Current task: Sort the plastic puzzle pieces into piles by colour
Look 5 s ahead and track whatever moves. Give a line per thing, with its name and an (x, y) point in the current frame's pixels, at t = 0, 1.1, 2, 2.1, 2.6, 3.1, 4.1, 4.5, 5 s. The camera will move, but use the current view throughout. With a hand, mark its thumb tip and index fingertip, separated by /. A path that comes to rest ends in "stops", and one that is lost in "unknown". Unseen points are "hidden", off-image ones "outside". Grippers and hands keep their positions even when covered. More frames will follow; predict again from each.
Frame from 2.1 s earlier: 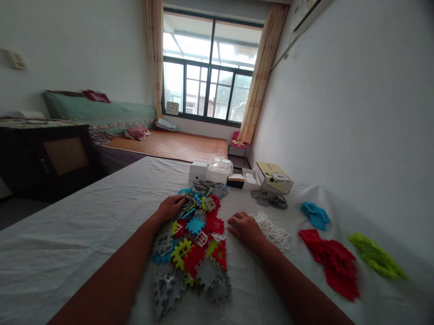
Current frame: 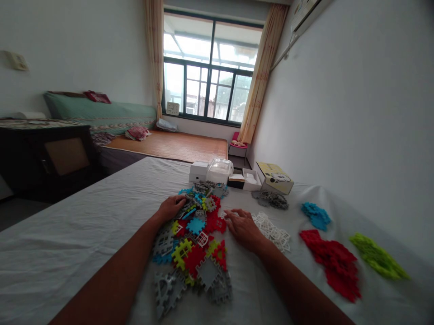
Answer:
red square puzzle piece: (216, 225) (214, 224) (225, 231) (230, 227) (331, 250) hidden hidden hidden hidden
heap of mixed-colour puzzle pieces: (194, 245) (194, 245) (194, 245) (194, 245) (194, 245) (191, 242) (194, 223) stops
grey square puzzle piece: hidden hidden hidden hidden hidden hidden (202, 233) (202, 233) (215, 226)
right hand: (228, 223)/(223, 213) (219, 237)/(214, 223) (224, 237)/(219, 226) (229, 236)/(224, 221) (324, 246)/(326, 237) outside/(173, 317) (224, 238)/(220, 220) (214, 237)/(212, 219) (217, 235)/(214, 220)

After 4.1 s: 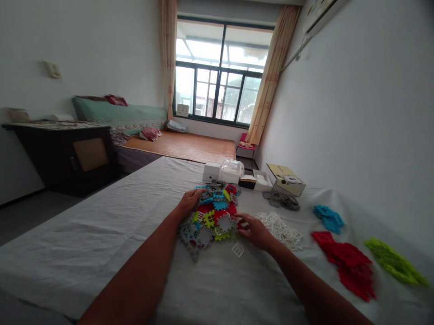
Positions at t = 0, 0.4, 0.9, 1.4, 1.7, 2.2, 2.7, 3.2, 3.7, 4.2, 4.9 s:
grey square puzzle piece: (226, 222) (226, 222) (236, 218) (276, 196) hidden hidden hidden hidden hidden hidden hidden
pile of red puzzle pieces: (347, 262) (347, 262) (347, 262) (347, 262) (347, 262) (347, 262) (347, 262) (347, 262) (344, 260) (366, 266) (370, 263)
pile of white frame pieces: (281, 231) (281, 231) (281, 231) (281, 231) (281, 231) (281, 231) (281, 231) (281, 231) (281, 231) (281, 231) (292, 225)
right hand: (239, 232)/(235, 216) (231, 230)/(228, 214) (234, 229)/(231, 215) (262, 198)/(265, 195) (253, 223)/(250, 214) (312, 228)/(309, 227) (372, 247)/(368, 237) (320, 218)/(319, 205) (315, 229)/(308, 221) (316, 238)/(312, 225) (283, 223)/(280, 216)

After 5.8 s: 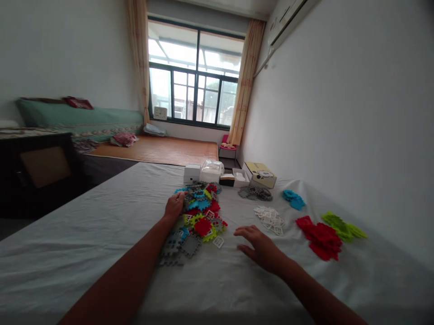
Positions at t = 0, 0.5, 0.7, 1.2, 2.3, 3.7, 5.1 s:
heap of mixed-colour puzzle pieces: (194, 219) (195, 214) (194, 209) (205, 218) (211, 217) (212, 221) (207, 226)
left hand: (185, 193)/(189, 193) (184, 196)/(189, 196) (180, 196)/(182, 193) (203, 209)/(206, 203) (202, 186)/(202, 185) (184, 201)/(190, 200) (183, 202)/(189, 199)
right hand: (240, 246)/(234, 236) (174, 261)/(170, 253) (202, 237)/(197, 230) (234, 230)/(235, 221) (243, 225)/(237, 220) (234, 203)/(232, 194) (221, 187)/(219, 187)

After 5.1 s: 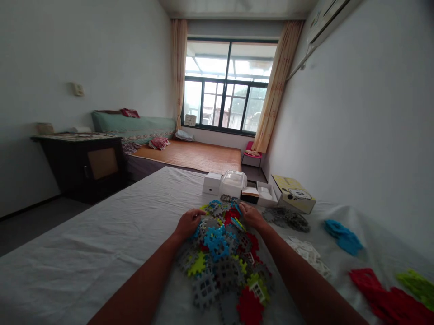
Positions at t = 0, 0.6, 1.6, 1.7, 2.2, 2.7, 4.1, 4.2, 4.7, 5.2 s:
small grey puzzle piece: hidden (250, 243) (300, 212) hidden hidden hidden hidden hidden hidden hidden
grey puzzle piece: hidden hidden hidden hidden hidden hidden (309, 227) (304, 220) hidden hidden
blue puzzle piece: hidden hidden hidden hidden hidden hidden (215, 237) (215, 237) (232, 239) (307, 212)
left hand: (200, 216)/(207, 213) (201, 216)/(207, 214) (201, 216)/(206, 215) (201, 216)/(206, 215) (201, 216)/(206, 215) (201, 218)/(207, 216) (217, 237)/(219, 228) (217, 240)/(219, 230) (227, 241)/(226, 234) (218, 221)/(221, 216)
right hand: (243, 204)/(241, 202) (246, 250)/(244, 240) (303, 200)/(301, 201) (295, 205)/(290, 204) (264, 239)/(259, 236) (227, 268)/(219, 253) (319, 229)/(324, 221) (309, 227)/(311, 218) (243, 252)/(239, 239) (310, 221)/(307, 222)

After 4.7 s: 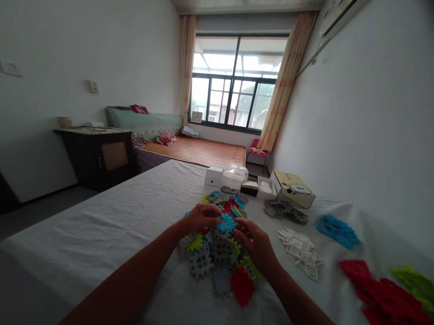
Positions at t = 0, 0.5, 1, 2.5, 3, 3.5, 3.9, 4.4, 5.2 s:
blue puzzle piece: (227, 223) (302, 205) hidden hidden hidden hidden hidden hidden hidden
blue open-frame puzzle piece: hidden (207, 220) (191, 215) (229, 225) (315, 210) hidden hidden hidden hidden
blue puzzle piece: hidden hidden hidden hidden hidden (213, 216) (217, 210) (234, 223) (327, 227)
left hand: (221, 223)/(222, 218) (214, 206)/(218, 203) (201, 196)/(201, 194) (225, 221)/(228, 216) (213, 201)/(213, 197) (211, 208)/(213, 204) (217, 213)/(217, 210) (228, 225)/(232, 223) (212, 205)/(214, 202)
right hand: (236, 234)/(233, 223) (304, 212)/(302, 214) unknown

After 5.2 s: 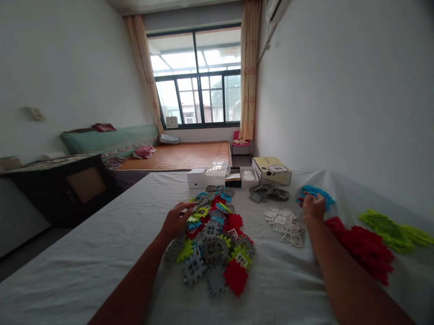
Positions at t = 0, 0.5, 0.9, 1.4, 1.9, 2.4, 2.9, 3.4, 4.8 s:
blue puzzle piece: hidden (191, 221) (195, 210) (216, 220) (302, 198) hidden hidden hidden hidden
grey open-frame puzzle piece: hidden hidden hidden hidden hidden (214, 223) (211, 220) (234, 206) hidden
left hand: (194, 210)/(197, 205) (193, 227)/(197, 215) (190, 212)/(193, 206) (209, 222)/(213, 216) (199, 211)/(202, 207) (208, 231)/(211, 217) (205, 222)/(206, 219) (207, 220)/(211, 216) (208, 224)/(210, 214)
right hand: (301, 196)/(310, 189) (272, 198)/(269, 190) (259, 200)/(255, 195) (226, 224)/(221, 221) (308, 192)/(309, 195) (276, 194)/(277, 189) (237, 215)/(233, 210) (243, 209)/(241, 210) (236, 211)/(232, 212)

